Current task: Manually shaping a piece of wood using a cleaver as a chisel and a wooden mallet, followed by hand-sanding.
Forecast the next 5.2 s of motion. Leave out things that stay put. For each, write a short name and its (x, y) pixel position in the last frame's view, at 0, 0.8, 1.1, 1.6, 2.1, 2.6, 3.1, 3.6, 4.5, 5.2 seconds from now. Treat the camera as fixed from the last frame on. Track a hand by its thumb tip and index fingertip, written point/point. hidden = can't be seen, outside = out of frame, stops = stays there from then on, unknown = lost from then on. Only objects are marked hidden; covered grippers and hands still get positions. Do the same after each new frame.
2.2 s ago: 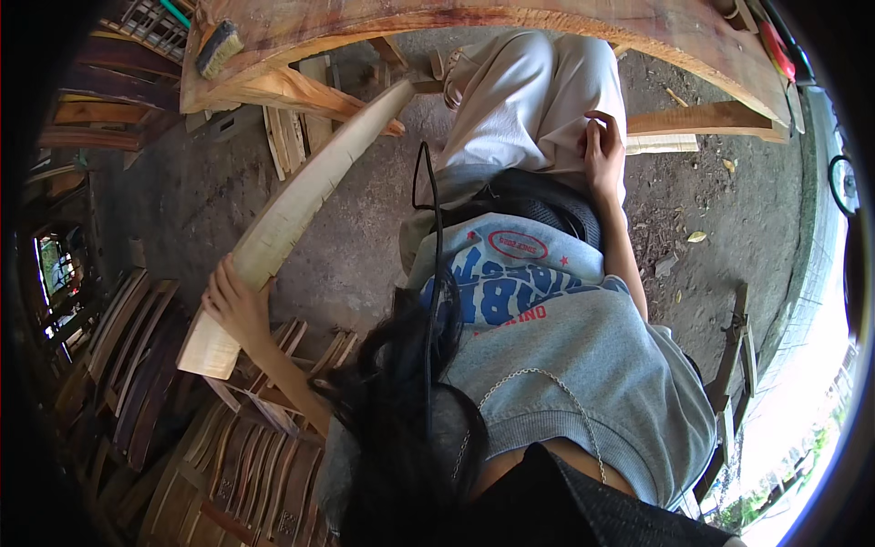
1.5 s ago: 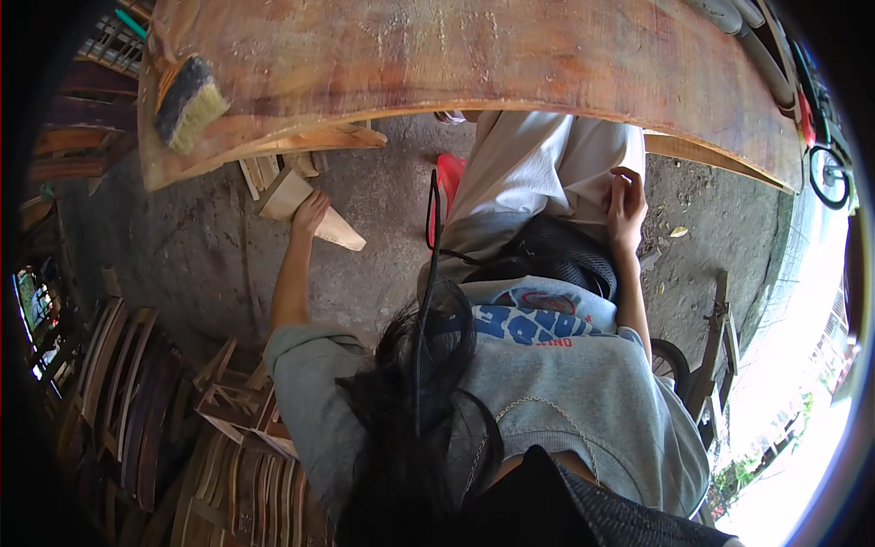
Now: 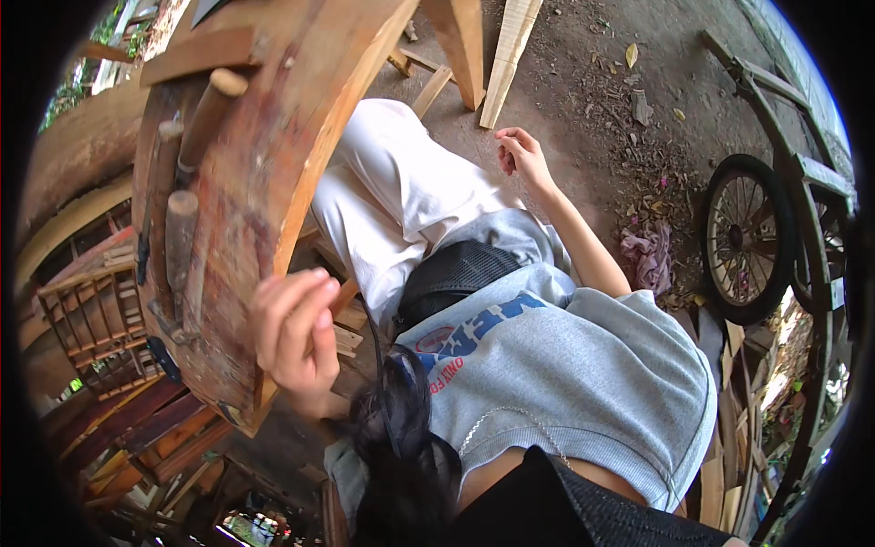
tapered wooden plank with saw cuts: (517, 34) (517, 34) (517, 34) (517, 34) (505, 65) (501, 65) (498, 68) (496, 66) (535, 23) (631, 97)
left hand: (321, 302)/(325, 280) outside outside unknown
right hand: (503, 140)/(497, 139) (526, 142)/(519, 142) (503, 139)/(500, 143) (493, 116)/(500, 117) (476, 113)/(487, 115) (478, 105)/(481, 109) (479, 114)/(485, 126) (481, 110)/(493, 126) (501, 98)/(501, 114) (601, 220)/(609, 230)

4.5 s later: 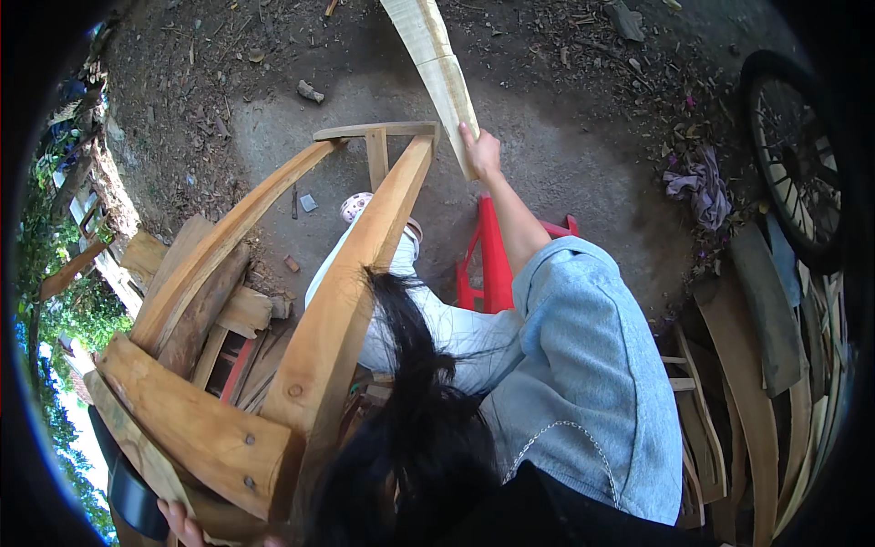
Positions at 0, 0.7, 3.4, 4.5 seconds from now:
tapered wooden plank with saw cuts: (428, 48) (649, 384) (542, 340) (504, 332)
right hand: (461, 123)/(472, 132) (637, 262)/(650, 264) (616, 253)/(627, 246) (573, 214)/(578, 204)

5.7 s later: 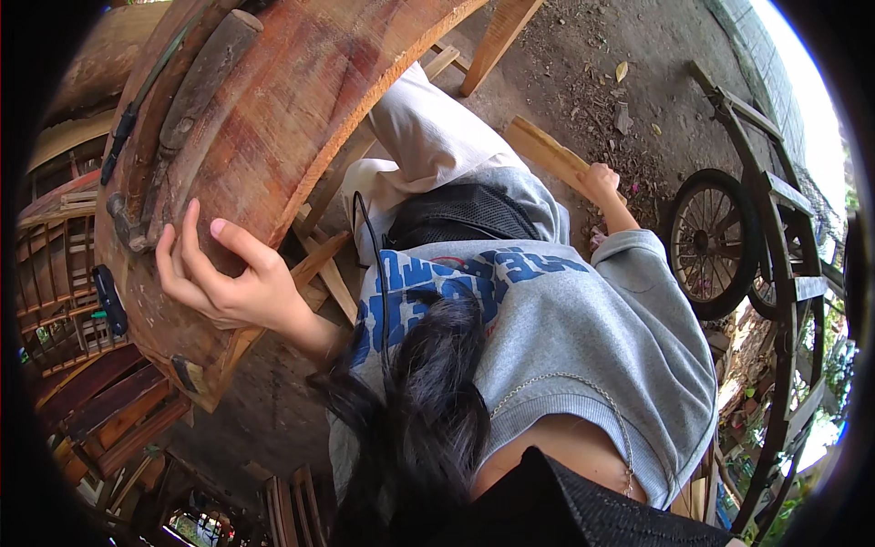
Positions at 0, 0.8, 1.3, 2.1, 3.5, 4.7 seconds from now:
tapered wooden plank with saw cuts: (547, 153) (588, 170) (722, 39) (354, 121) (326, 111) (319, 85)
left hand: (208, 222)/(197, 204) (202, 215)/(190, 201) (192, 223)/(180, 200) (176, 189)/(74, 240) (208, 299)/(203, 313) (214, 295)/(204, 292)
right hand: (576, 175)/(593, 175) (602, 232)/(596, 239) (695, 200)/(691, 200) (706, 203)/(736, 191) outside outside

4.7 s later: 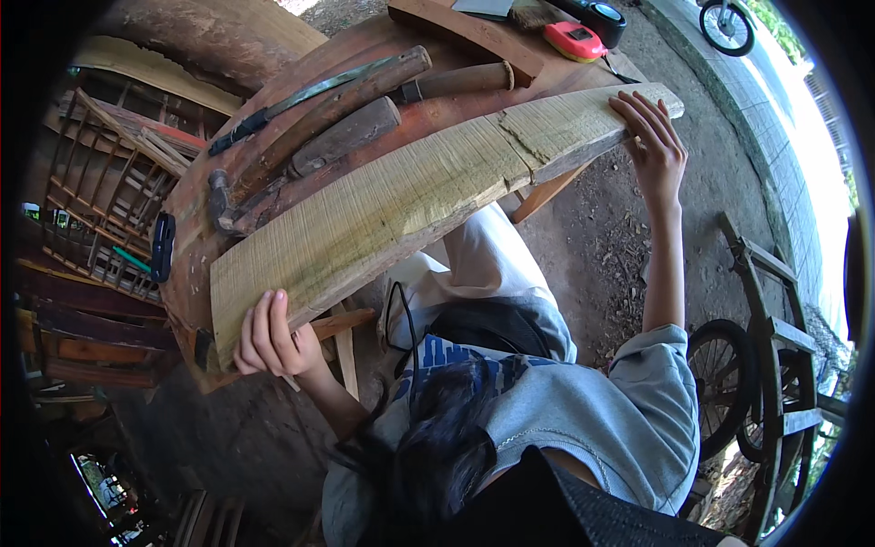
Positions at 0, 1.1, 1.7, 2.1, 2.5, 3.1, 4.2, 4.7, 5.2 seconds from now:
tapered wooden plank with saw cuts: (435, 185) (420, 191) (412, 193) (408, 161) (396, 199) (415, 194) (445, 193) stops
left hand: (282, 297)/(275, 290) (297, 301)/(296, 297) (286, 298)/(286, 293) (269, 262)/(236, 252) (227, 304)/(191, 289) (257, 253)/(227, 235) (288, 221)/(279, 221) (342, 297)/(300, 236) (364, 311)/(300, 224)
right hand: (620, 123)/(615, 97) (622, 137)/(613, 104) (627, 129)/(617, 100) (634, 97)/(620, 74) (671, 94)/(658, 73) (633, 97)/(625, 80) (508, 216)/(501, 163) (510, 213)/(505, 157) (508, 212)/(501, 154)

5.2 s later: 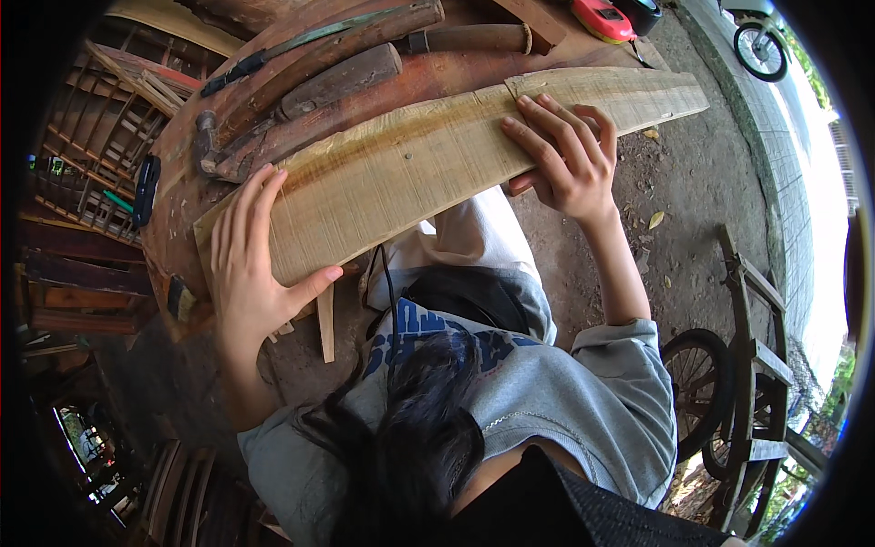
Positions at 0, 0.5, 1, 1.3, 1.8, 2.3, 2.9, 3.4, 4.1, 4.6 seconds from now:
tapered wooden plank with saw cuts: (435, 153) (431, 142) (426, 134) (422, 132) (410, 132) (407, 143) (419, 143) (408, 148) stops
wooden-handled cleaver: (424, 40) (424, 40) (424, 40) (424, 40) (424, 40) (424, 40) (424, 40) (440, 49) outside (281, 32)
left hand: (339, 268)/(281, 170) (331, 252)/(281, 165) (324, 245)/(279, 159) (324, 241)/(275, 155) (316, 232)/(272, 148) (276, 135)/(253, 95) (353, 81)/(329, 59) (476, 59)/(438, 38) outside (311, 54)/(314, 32)
right hand: (507, 181)/(507, 119) (504, 163)/(498, 105) (506, 149)/(491, 96) (503, 147)/(488, 94) (490, 142)/(484, 90) (483, 147)/(484, 98) (472, 152)/(471, 108) (480, 152)/(477, 114) stops

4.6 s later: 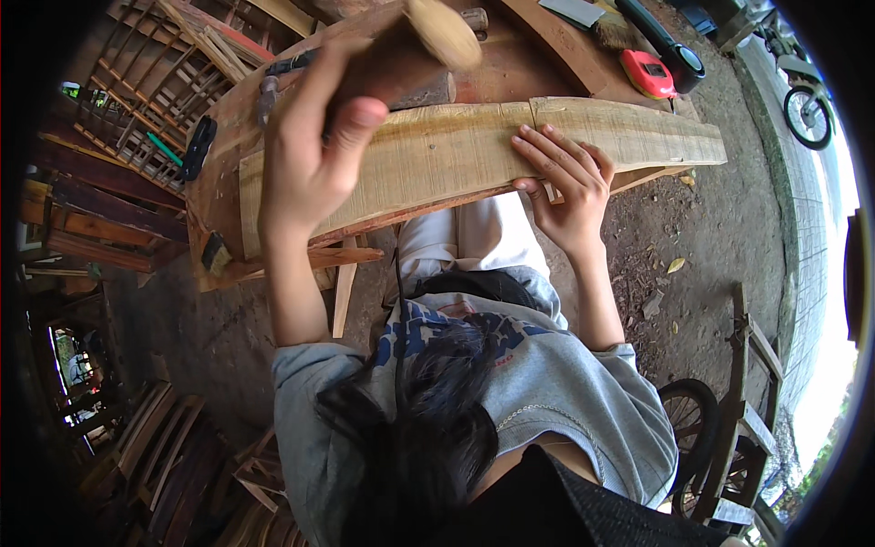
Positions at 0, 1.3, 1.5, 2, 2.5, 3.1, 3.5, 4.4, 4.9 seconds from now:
wooden-handled cleaver: (376, 75) (442, 184) (445, 187) (471, 164) (565, 151) (497, 125) (451, 117) (372, 119) (320, 120)
wooden block mallet: (552, 38) (552, 38) (552, 38) (557, 19) (836, 322) (679, 204) (722, 215) (640, 201) (576, 151)
left hand: (398, 101)/(395, 63) (518, 188)/(511, 184) (510, 193)/(506, 186) (541, 173)/(535, 155) (636, 183)/(626, 164) (562, 121)/(552, 104) (511, 110)/(499, 93) (424, 108)/(408, 82) (366, 107)/(346, 80)
right hand: (515, 177)/(520, 143) (359, 66)/(359, 39) (398, 27)/outside (552, 23)/(578, 11) (831, 341)/(828, 287) (659, 253)/(651, 226) (701, 252)/(686, 211) (640, 244)/(608, 193) (541, 230)/(542, 188)

